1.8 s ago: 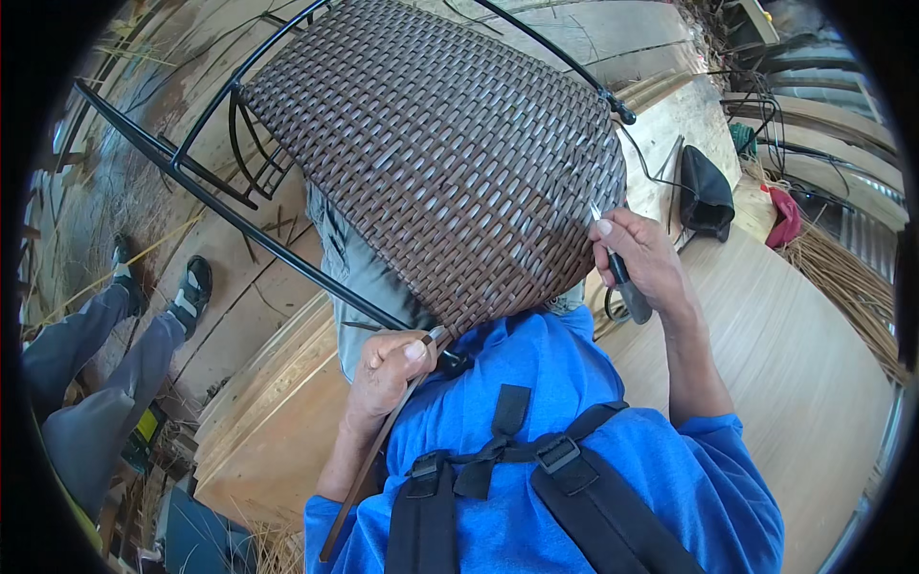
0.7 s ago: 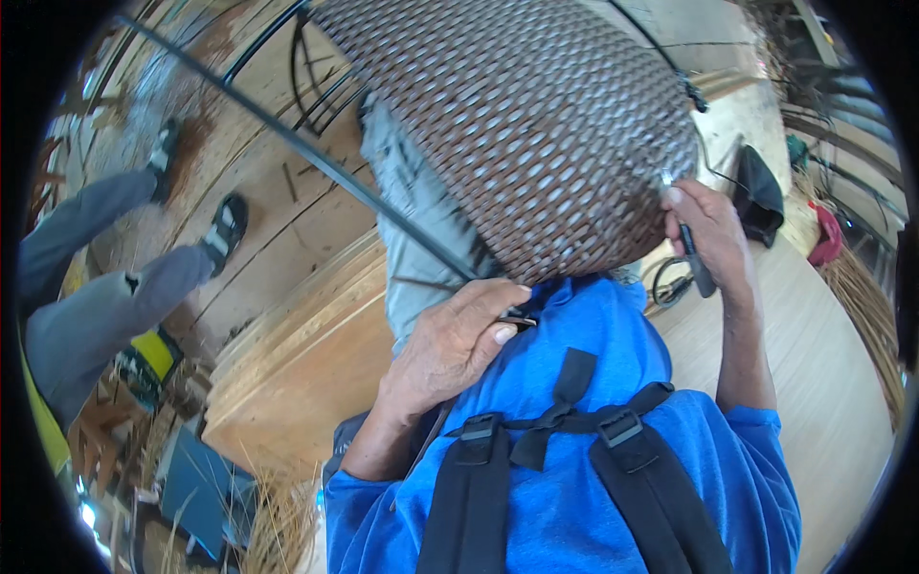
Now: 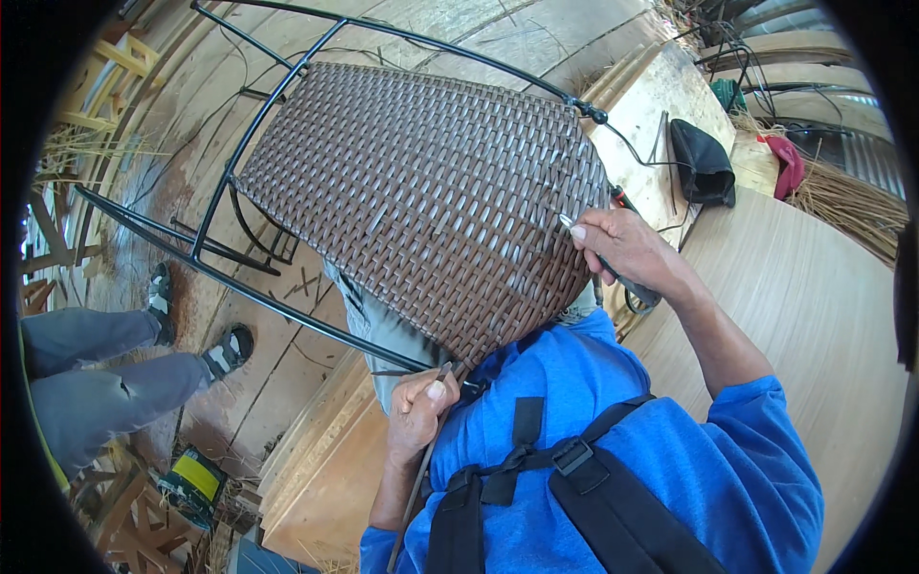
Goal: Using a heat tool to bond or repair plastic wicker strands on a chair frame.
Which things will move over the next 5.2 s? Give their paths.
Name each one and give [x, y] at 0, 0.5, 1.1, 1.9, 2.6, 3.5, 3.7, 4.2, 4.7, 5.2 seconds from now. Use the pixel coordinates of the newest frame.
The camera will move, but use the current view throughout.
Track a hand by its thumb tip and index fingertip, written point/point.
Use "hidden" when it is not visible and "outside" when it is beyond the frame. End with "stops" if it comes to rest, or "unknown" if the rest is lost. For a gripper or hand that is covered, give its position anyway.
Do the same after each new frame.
small knife with dark handle: [615, 270] [616, 219] [626, 91] [565, 221] [562, 226] hidden hidden [592, 199] [538, 173] [537, 171]
long brown plastic wicker strand: [421, 476] [411, 477] [406, 474] [410, 468] [407, 471] [412, 462] [411, 464] [404, 472] stops
left hand: [441, 384]/[441, 406] [437, 389]/[437, 408] [428, 395]/[427, 414] [433, 393]/[431, 410] [436, 392]/[430, 411] [432, 393]/[428, 410] [431, 395]/[428, 411] [433, 398]/[427, 413] [425, 391]/[421, 410] [414, 395]/[415, 417]
right hand: [579, 231]/[590, 253] [591, 205]/[606, 216] [649, 68]/[638, 69] [574, 229]/[603, 228] [564, 227]/[597, 225] [533, 241]/[567, 235] [533, 242]/[567, 238] [570, 216]/[613, 213] [527, 209]/[562, 186] [533, 209]/[561, 192]

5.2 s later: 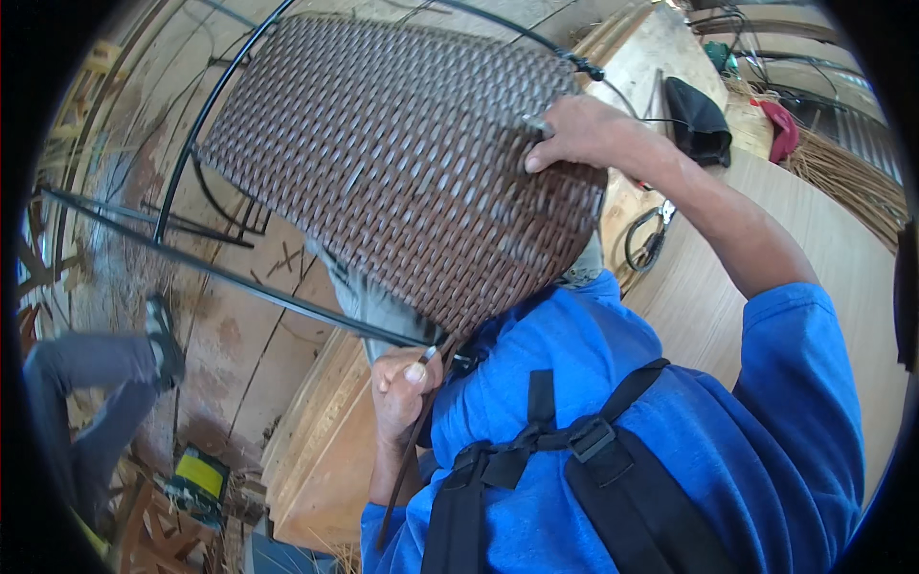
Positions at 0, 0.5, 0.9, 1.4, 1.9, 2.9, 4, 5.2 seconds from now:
black metal chair frame with brown wicker panel: [414, 158] [414, 186] [414, 182] [415, 173] [412, 172] [414, 153] stops
small knife with dark handle: [537, 125] [552, 121] [552, 114] [553, 116] [554, 116] [651, 170] [578, 141] [574, 124]
long brown plastic wicker strand: [408, 456] [396, 479] [426, 469] [466, 453] [526, 252] [512, 305] [522, 319] [525, 315]
left hand: [417, 372]/[419, 394] [447, 385]/[456, 360] [435, 367]/[451, 348] [473, 372]/[482, 354] [475, 354]/[475, 347] [458, 360]/[436, 378] [462, 368]/[440, 384] [461, 371]/[441, 386]
right hand: [535, 164]/[562, 147] [540, 159]/[567, 136] [542, 148]/[574, 133] [542, 149]/[572, 138] [543, 153]/[574, 141] [597, 140]/[624, 160] [575, 138]/[618, 163] [580, 122]/[617, 147]

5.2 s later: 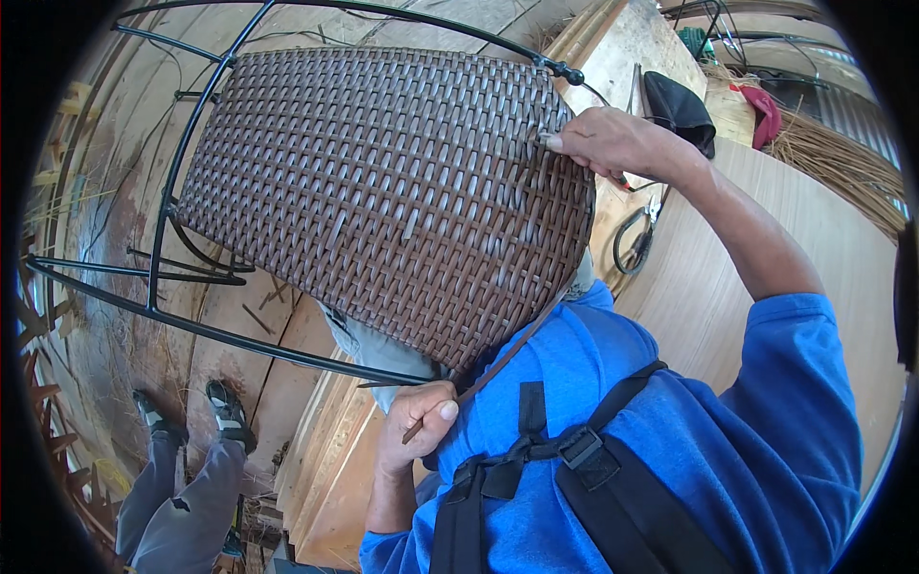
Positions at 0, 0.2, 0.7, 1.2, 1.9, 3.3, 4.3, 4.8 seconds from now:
black metal chair frame with brown wicker panel: [395, 189] [399, 189] [397, 193] [402, 193] [410, 213] [408, 233] [404, 201] [392, 197]
small knife with dark handle: [551, 141] [617, 101] [610, 14] [589, 53] [637, 135] [607, 229] [648, 96] [548, 110]
long brown plastic wicker strand: [517, 342] [518, 341] [515, 346] [514, 345] [433, 305] [519, 431] [460, 469] [461, 474]
left hand: [460, 404]/[443, 417] [458, 403]/[439, 417] [453, 403]/[436, 419] [451, 403]/[429, 418] [423, 417]/[445, 404] [449, 379]/[472, 368] [429, 400]/[439, 410] [429, 398]/[436, 412]
right hand: [557, 139]/[596, 160] [595, 63]/[593, 66] outside [614, 31]/[603, 32] [653, 96]/[635, 95] [595, 172]/[578, 180] [680, 61]/[655, 54] [541, 141]/[554, 124]

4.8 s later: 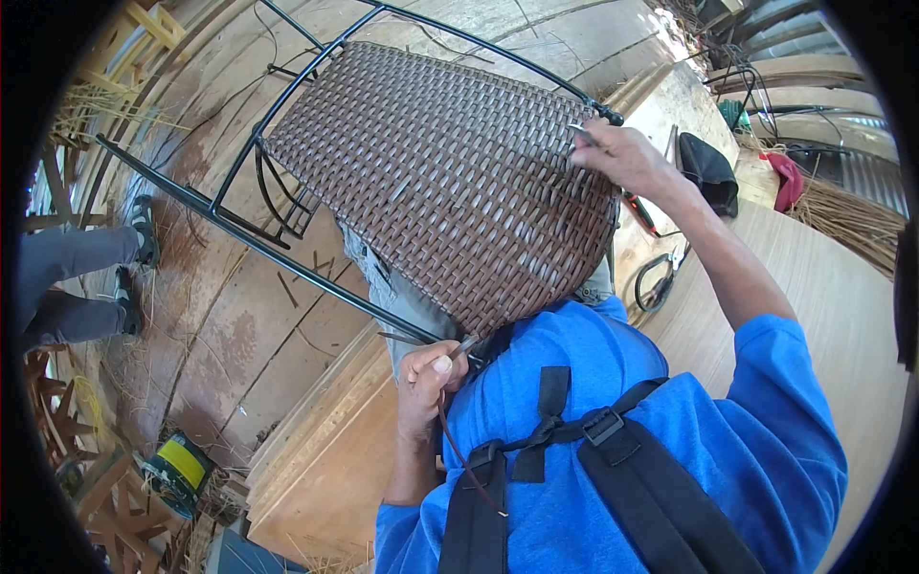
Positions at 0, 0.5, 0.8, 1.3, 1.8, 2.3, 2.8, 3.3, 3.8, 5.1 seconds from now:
black metal chair frame with brown wicker panel: [452, 175] [447, 185] [450, 186] [444, 184] [453, 178] [461, 177] [478, 181] [451, 195] [449, 214] [453, 194]
small knife with dark handle: [584, 135] [557, 143] [552, 149] [542, 163] [568, 128] [572, 121] [580, 136] [560, 192] [553, 193] hidden
long brown plastic wicker strand: [457, 449] [455, 456] [454, 460] [455, 460] [444, 454] [433, 448] [369, 469] [364, 459] [356, 469] [318, 428]
right hand: [576, 158]/[588, 148] [555, 189]/[573, 155] [554, 203]/[570, 157] [539, 219]/[566, 173] [560, 165]/[577, 144] [563, 165]/[586, 129] [591, 143]/[590, 142] [571, 188]/[585, 179] [572, 188]/[578, 174] [552, 143]/[557, 129]

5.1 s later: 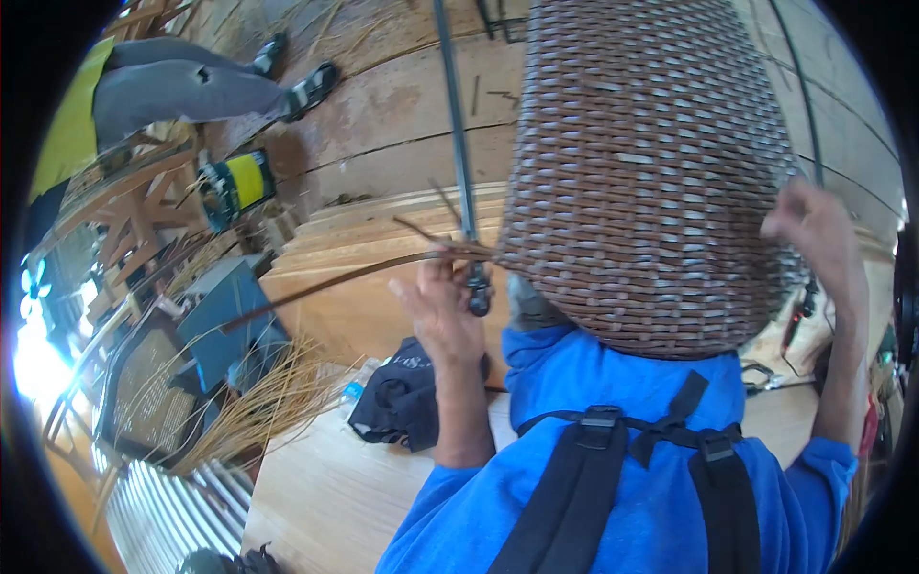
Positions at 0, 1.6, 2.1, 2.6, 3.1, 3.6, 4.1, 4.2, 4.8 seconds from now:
black metal chair frame with brown wicker panel: [646, 179] [531, 35] [847, 195] [894, 369] [853, 299] [896, 291] [862, 276] [860, 297] hidden
small knife with dark handle: hidden [594, 202] [714, 247] hidden hidden hidden hidden hidden hidden
long brown plastic wicker strand: [352, 273] outside hidden hidden hidden hidden hidden hidden hidden
right hand: [770, 226]/[784, 218] [579, 159]/[570, 174] [719, 190]/[711, 197] [764, 295]/[762, 298] unknown

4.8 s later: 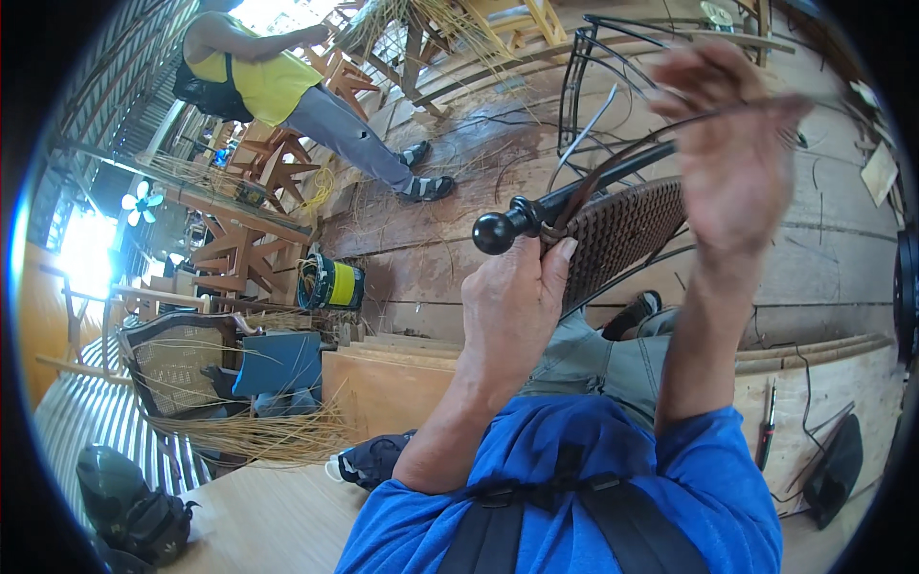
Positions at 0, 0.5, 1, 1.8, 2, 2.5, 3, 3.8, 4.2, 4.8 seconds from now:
black metal chair frame with brown wicker panel: [620, 232] [598, 262] [582, 290] [573, 308] [569, 318] [563, 317] [575, 307] [563, 321] [579, 265] [507, 302]
long brown plastic wicker strand: [689, 122] [771, 202] [731, 278] [764, 277] [748, 290] [707, 308] [761, 255] [591, 151] [732, 186] [791, 193]
left hand: [566, 245]/[545, 242] [561, 240]/[541, 231] [556, 234]/[537, 212] [560, 230]/[542, 223] [553, 236]/[534, 218] [554, 230]/[539, 230] [561, 227]/[535, 229] [561, 247]/[544, 230] [569, 249]/[542, 221] [585, 279]/[571, 241]
right hand: [782, 81]/[715, 55] [602, 201]/[599, 170] [599, 207]/[588, 203] [629, 227]/[626, 221] [624, 191]/[598, 189] [610, 130]/[592, 148] [581, 194]/[573, 200] [582, 190]/[586, 177] [619, 171]/[615, 165] [676, 66]/[668, 92]

